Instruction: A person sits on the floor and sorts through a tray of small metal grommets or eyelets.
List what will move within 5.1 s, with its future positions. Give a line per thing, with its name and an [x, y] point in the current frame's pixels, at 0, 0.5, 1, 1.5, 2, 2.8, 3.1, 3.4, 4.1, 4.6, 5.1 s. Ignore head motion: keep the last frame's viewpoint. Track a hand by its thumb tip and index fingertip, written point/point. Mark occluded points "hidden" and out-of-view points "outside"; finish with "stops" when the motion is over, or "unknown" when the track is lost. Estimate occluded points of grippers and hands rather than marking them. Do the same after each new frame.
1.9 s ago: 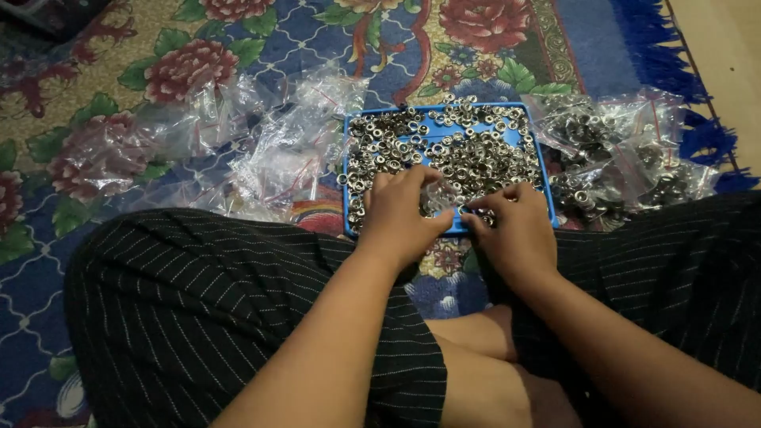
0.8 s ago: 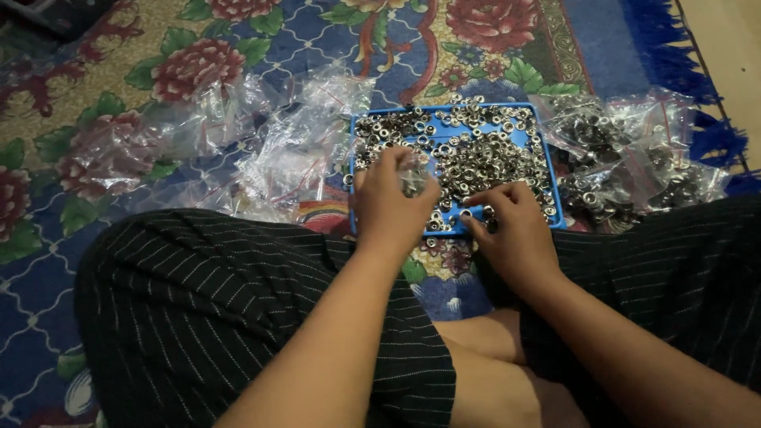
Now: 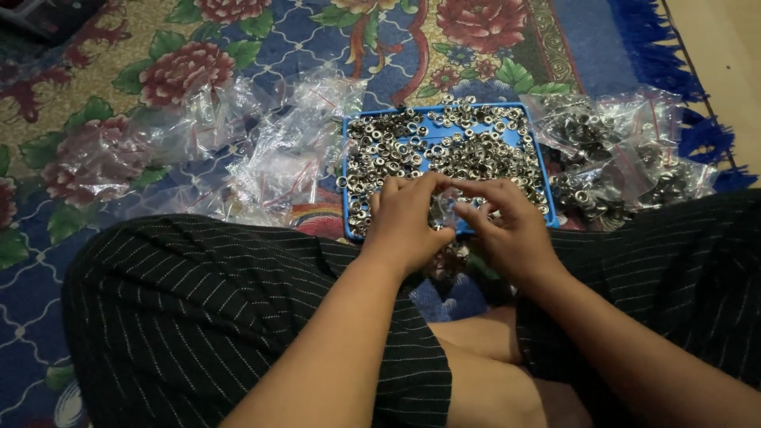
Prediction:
small clear zip bag filled with grommets: [442, 210] [439, 200] [439, 204] [410, 174] [439, 199] [459, 206] [460, 210] [454, 205] [447, 199] [452, 210] [449, 202]
left hand: [445, 236]/[442, 191] [448, 222]/[438, 184] [445, 223]/[441, 188] [425, 185]/[402, 165] [456, 215]/[433, 179] [461, 225]/[458, 182] [460, 228]/[459, 183] [457, 223]/[452, 179] [455, 216]/[445, 178] [453, 230]/[455, 185] [451, 220]/[447, 181]
right hand: [453, 210]/[455, 188] [469, 224]/[469, 204] [461, 209]/[460, 199] [488, 217]/[505, 192] [473, 226]/[479, 205] [486, 218]/[486, 210] [478, 211]/[479, 195] [488, 200]/[494, 189] [480, 224]/[486, 216] [459, 218]/[463, 209] [477, 202]/[479, 193]

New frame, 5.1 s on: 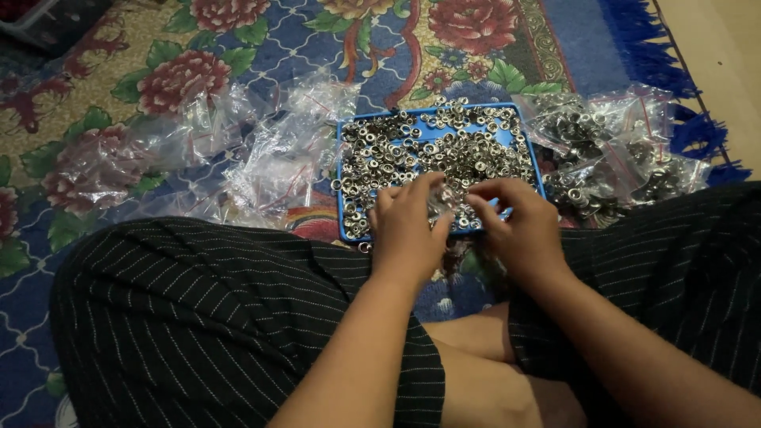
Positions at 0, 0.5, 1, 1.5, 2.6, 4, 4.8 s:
small clear zip bag filled with grommets: [442, 202] [438, 201] [442, 206] [433, 203] [429, 194] [474, 264] [474, 274]
left hand: [444, 220]/[439, 182] [444, 217]/[432, 179] [445, 226]/[441, 187] [444, 215]/[433, 180] [436, 208]/[414, 154] [474, 245]/[472, 232] [471, 258]/[474, 235]
right hand: [469, 202]/[471, 192] [467, 218]/[470, 210] [464, 198]/[467, 186] [471, 215]/[476, 209] [445, 178]/[441, 176] [496, 240]/[506, 190] [488, 254]/[493, 203]

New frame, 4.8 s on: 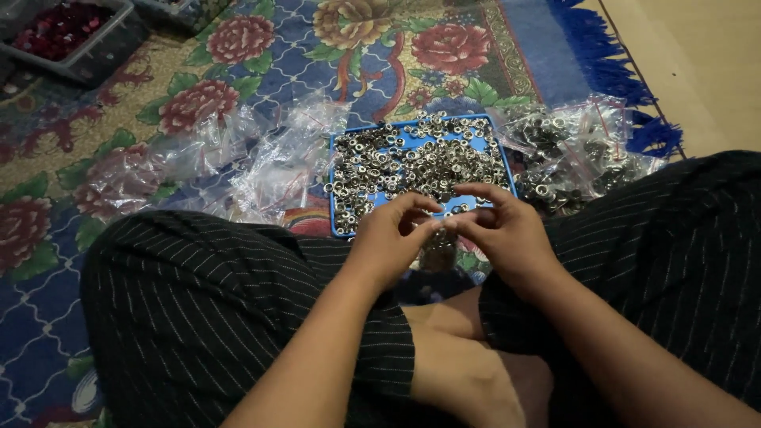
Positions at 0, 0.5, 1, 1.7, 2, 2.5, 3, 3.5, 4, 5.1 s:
small clear zip bag filled with grommets: [439, 245] [433, 240] [463, 217] [589, 122] [591, 127] hidden hidden hidden hidden hidden
small clear zip bag with red seal: hidden hidden hidden hidden hidden hidden hidden hidden [258, 237] [208, 191]
left hand: [435, 230]/[439, 212] [429, 225]/[421, 204] [457, 199]/[448, 180] [426, 211]/[413, 203] [421, 219]/[398, 210] [314, 215]/[266, 222] [284, 211]/[224, 236] [256, 250]/[224, 267] [259, 246]/[250, 246] [192, 204]/[190, 191]
right hand: [451, 228]/[456, 186] [444, 227]/[450, 185] [469, 204]/[471, 205] [570, 133]/[571, 117] [542, 140]/[547, 130] [517, 165]/[509, 153] [512, 169]/[503, 162] [502, 172]/[493, 165] [487, 185]/[479, 178] [485, 189]/[481, 182]

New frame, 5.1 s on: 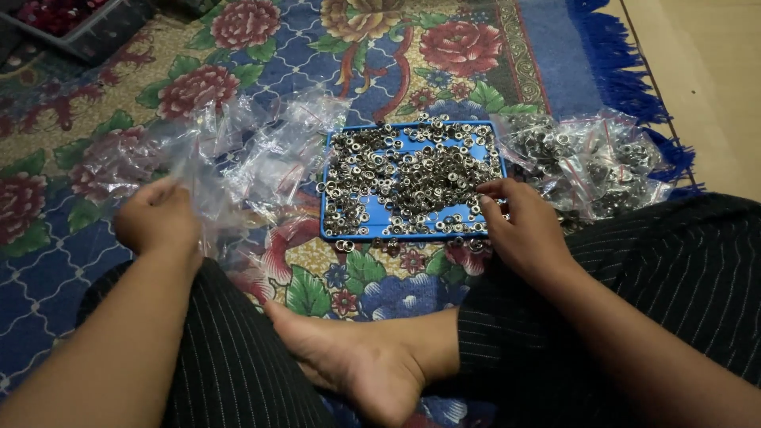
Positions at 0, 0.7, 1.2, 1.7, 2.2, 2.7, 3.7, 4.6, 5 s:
small clear zip bag with red seal: [196, 184] [216, 219] [233, 215] [222, 197] [264, 179] [396, 188] [442, 194] [426, 206] [426, 211]
left hand: [178, 197]/[178, 183] [192, 201]/[159, 187] [266, 238]/[201, 198] [218, 206]/[179, 189] [278, 175]/[262, 185] [431, 196]/[368, 186] [437, 201]/[434, 183] [439, 240]/[430, 174] [442, 239]/[430, 188]
right hand: [486, 203]/[483, 195] [480, 210]/[479, 197] [434, 235]/[433, 212] [420, 231]/[423, 217] [391, 216]/[392, 210] [439, 217]/[437, 213] [451, 200]/[455, 191] [433, 218]/[431, 198] [434, 223]/[425, 201]

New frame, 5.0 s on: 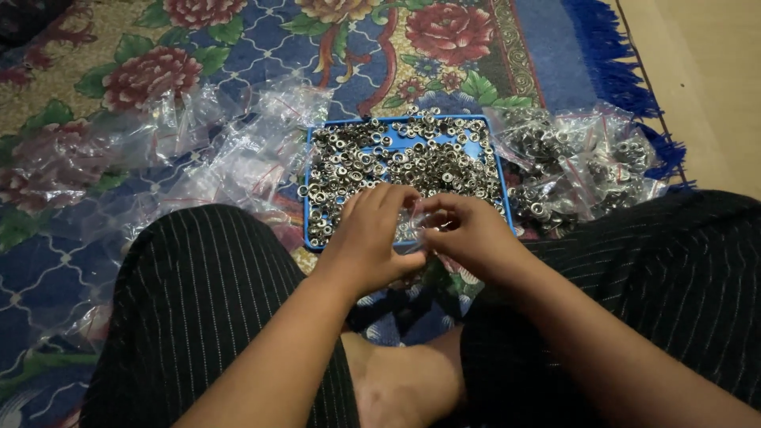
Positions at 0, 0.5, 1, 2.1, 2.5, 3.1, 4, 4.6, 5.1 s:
small clear zip bag with red seal: [410, 226] [397, 212] [392, 207] [396, 210] [395, 200] [386, 194] [395, 212] [353, 174] [397, 214]
left hand: [431, 257]/[415, 200] [417, 235]/[393, 189] [416, 229]/[387, 186] [408, 230]/[398, 185] [412, 223]/[394, 172] [405, 211]/[381, 169] [404, 234]/[391, 186] [378, 184]/[339, 148] [403, 238]/[390, 188]
right hand: [420, 239]/[409, 213] [426, 203]/[436, 179] [441, 199]/[441, 194] [414, 215]/[413, 206] [421, 192]/[420, 171] [430, 198]/[427, 174] [417, 214]/[416, 193] [427, 217]/[425, 210] [408, 203]/[403, 192]

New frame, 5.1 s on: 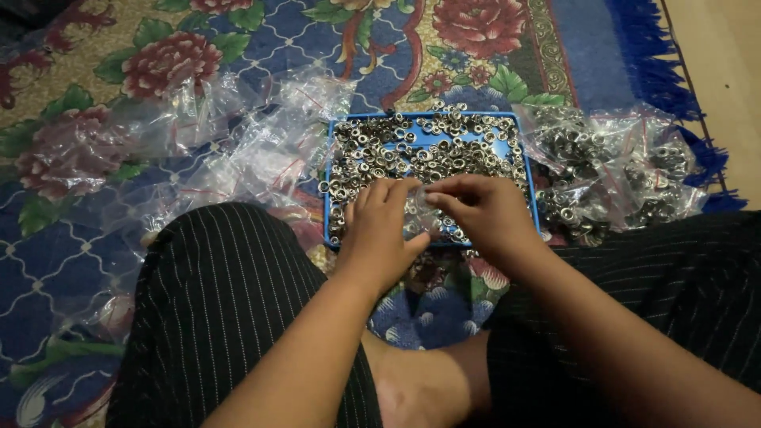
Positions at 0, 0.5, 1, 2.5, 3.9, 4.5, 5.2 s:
small clear zip bag with red seal: [421, 214] [411, 206] [419, 217] [416, 223] [390, 187] [414, 212] [409, 219]
left hand: [426, 239]/[415, 187] [426, 227]/[403, 181] [428, 241]/[416, 192] [424, 247]/[417, 201] [410, 204]/[381, 167] [422, 237]/[411, 190] [423, 241]/[409, 194]
right hand: [433, 203]/[429, 191] [455, 234]/[452, 217] [447, 213]/[441, 202] [427, 226]/[421, 218] [448, 226]/[445, 218] [431, 202]/[436, 191] [451, 219]/[451, 209]

